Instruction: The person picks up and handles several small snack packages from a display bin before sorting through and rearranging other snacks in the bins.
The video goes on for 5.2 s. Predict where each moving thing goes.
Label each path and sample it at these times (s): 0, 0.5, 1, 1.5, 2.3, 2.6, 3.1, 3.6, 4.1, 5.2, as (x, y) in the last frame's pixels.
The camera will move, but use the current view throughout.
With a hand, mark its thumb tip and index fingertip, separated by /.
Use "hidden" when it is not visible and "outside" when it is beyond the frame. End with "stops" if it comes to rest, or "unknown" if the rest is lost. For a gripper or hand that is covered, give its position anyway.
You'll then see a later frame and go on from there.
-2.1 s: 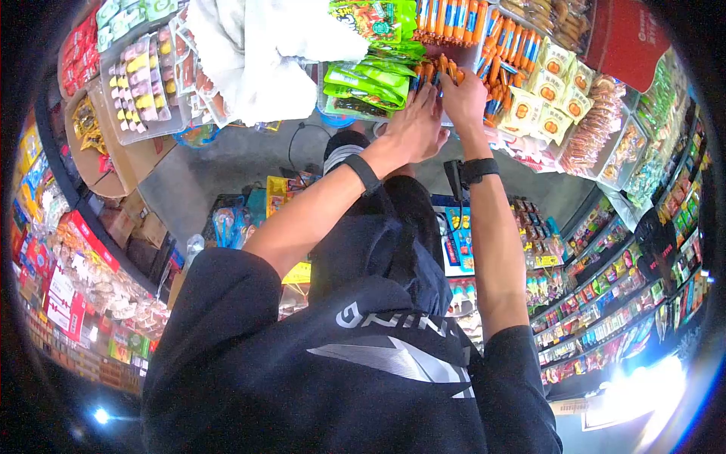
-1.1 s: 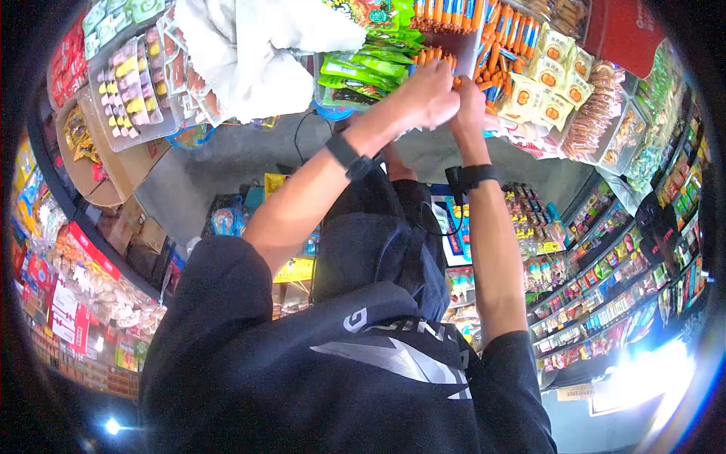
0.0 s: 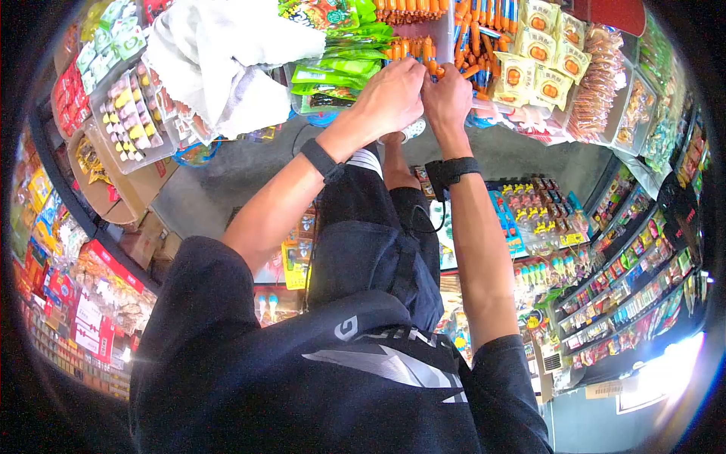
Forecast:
bunch of orange sausage sticks: (436, 69) (439, 70) (442, 70) (450, 110) (431, 61) (444, 107) (444, 125) (448, 128) (454, 121) (444, 68)
orange sausage stick with blue label: hidden hidden hidden (422, 81) (392, 77) (412, 65) (429, 55) (430, 63) hidden hidden
left hand: (417, 92)/(420, 76) (421, 64)/(419, 34) (418, 61)/(418, 40) (424, 75)/(433, 85) (399, 100)/(386, 102) (417, 86)/(399, 95) (425, 67)/(416, 69) (416, 69)/(412, 68) (434, 65)/(430, 47) (413, 109)/(419, 80)
right hand: (423, 71)/(437, 75) (418, 75)/(426, 76) (424, 75)/(427, 77) (441, 98)/(437, 101) (426, 72)/(436, 79) (433, 106)/(443, 110) (433, 124)/(441, 124) (437, 126)/(444, 127) (445, 122)/(446, 121) (433, 69)/(445, 72)

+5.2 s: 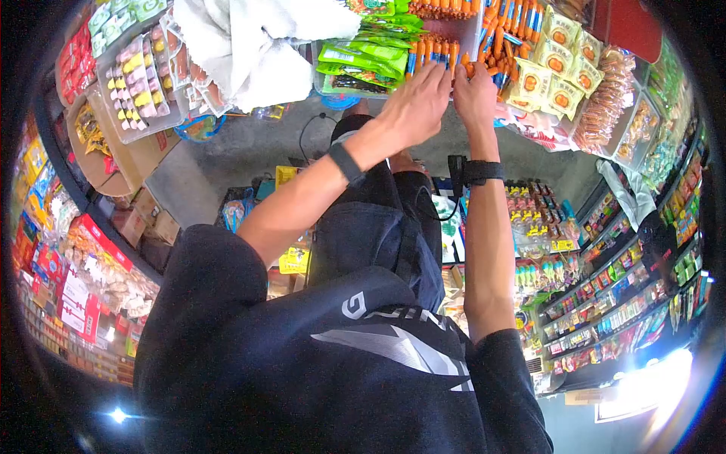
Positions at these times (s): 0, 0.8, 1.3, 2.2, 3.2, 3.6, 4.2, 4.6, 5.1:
bunch of orange sausage sticks: (466, 66) (431, 54) (430, 60) (445, 61) stops
bunch of orange sausage sticks: hidden hidden hidden (521, 8) (521, 8) (521, 8) (523, 12) (538, 62) (504, 137)
left hand: (438, 101)/(446, 75) (419, 111)/(424, 100) (421, 106)/(426, 98) (448, 110)/(434, 79) (379, 210)/(368, 197) (409, 212)/(398, 196) (375, 129)/(372, 109) (399, 86)/(398, 73) (463, 135)/(451, 135)
right hand: (458, 66)/(467, 71) (413, 54)/(429, 67) (427, 56)/(439, 55) (483, 110)/(482, 103) (506, 17)/(541, 22) (499, 6)/(528, 7) (504, 19)/(522, 16) (526, 67)/(529, 59) (481, 134)/(485, 117)

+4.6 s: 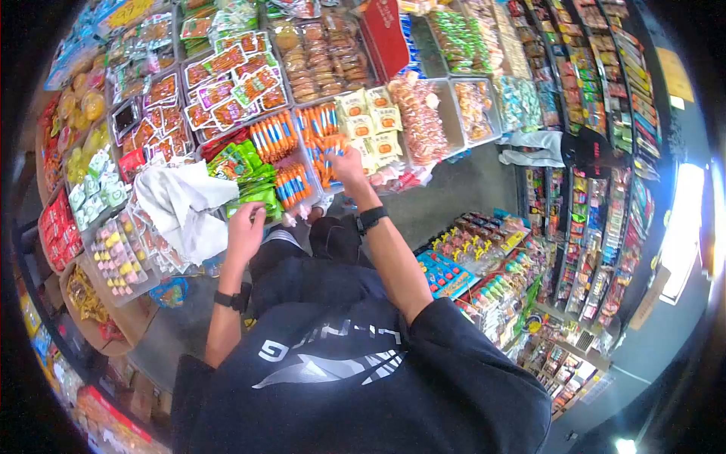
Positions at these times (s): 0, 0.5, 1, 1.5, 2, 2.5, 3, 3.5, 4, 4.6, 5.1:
bunch of orange sausage sticks: (335, 144) (326, 201) (310, 183) (300, 177) (305, 174) (311, 174) (309, 169) (310, 172) (300, 173) (291, 182) (303, 180)
left hand: (262, 211)/(261, 204) (313, 217)/(310, 221) (283, 235)/(279, 231) (269, 222)/(267, 218) (266, 228)/(263, 224) (258, 231)/(256, 224) (266, 224)/(264, 218) (269, 223)/(265, 221) (264, 227)/(262, 222) (266, 233)/(263, 228) (273, 231)/(269, 226)
right hand: (333, 152)/(334, 145) (317, 209)/(315, 199) (302, 192)/(304, 185) (294, 187)/(302, 177) (299, 183)/(308, 178) (303, 183)/(314, 175) (303, 177)/(311, 170) (305, 177)/(311, 170) (293, 186)/(303, 180) (292, 180)/(290, 166) (295, 174)/(289, 160)

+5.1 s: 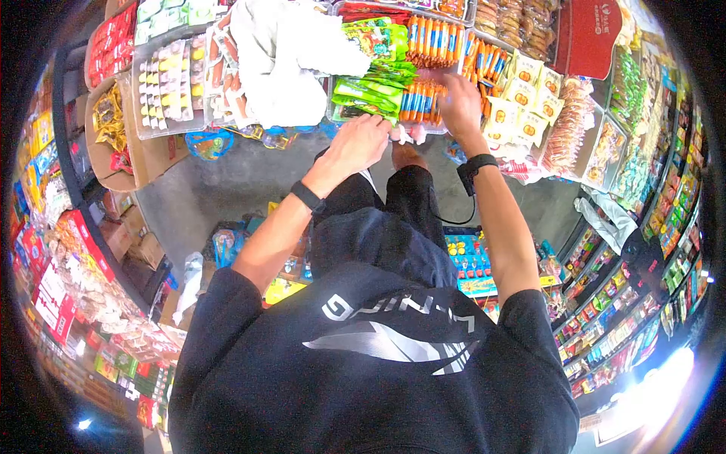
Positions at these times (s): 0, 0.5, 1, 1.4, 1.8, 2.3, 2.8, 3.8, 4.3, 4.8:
bunch of orange sausage sticks: (488, 61) (488, 61) (488, 61) (485, 72) (486, 75) (482, 80) (488, 81) (441, 135) (440, 122) (441, 122)
left hand: (385, 138)/(383, 130) (395, 149)/(394, 140) (421, 139)/(420, 130) (420, 131)/(418, 128) (435, 150)/(432, 144) (434, 148)/(428, 143) (428, 146)/(423, 140) (426, 112)/(414, 120) (428, 106)/(424, 108) (427, 110)/(423, 113)
right hand: (441, 93)/(443, 76) (467, 54)/(494, 58) (465, 56)/(488, 55) (462, 81)/(484, 71) (462, 82)/(484, 69) (457, 79)/(463, 73) (468, 76)/(478, 70) (431, 118)/(435, 119) (433, 98)/(448, 100) (441, 104)/(448, 104)

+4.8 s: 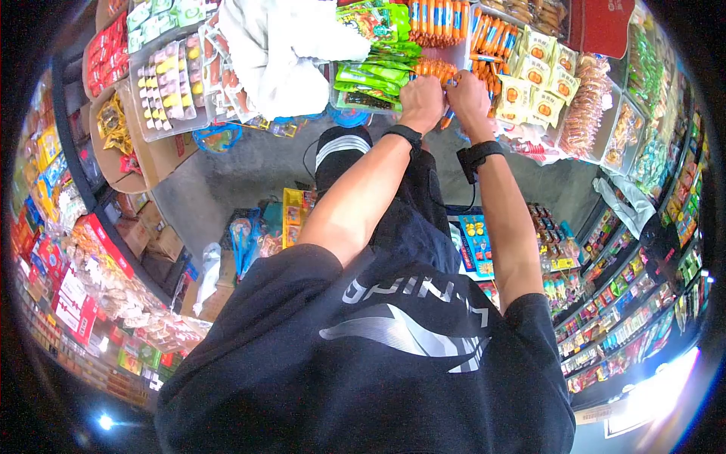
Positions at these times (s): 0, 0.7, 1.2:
bunch of orange sausage sticks: (450, 104) (452, 110) (463, 116)

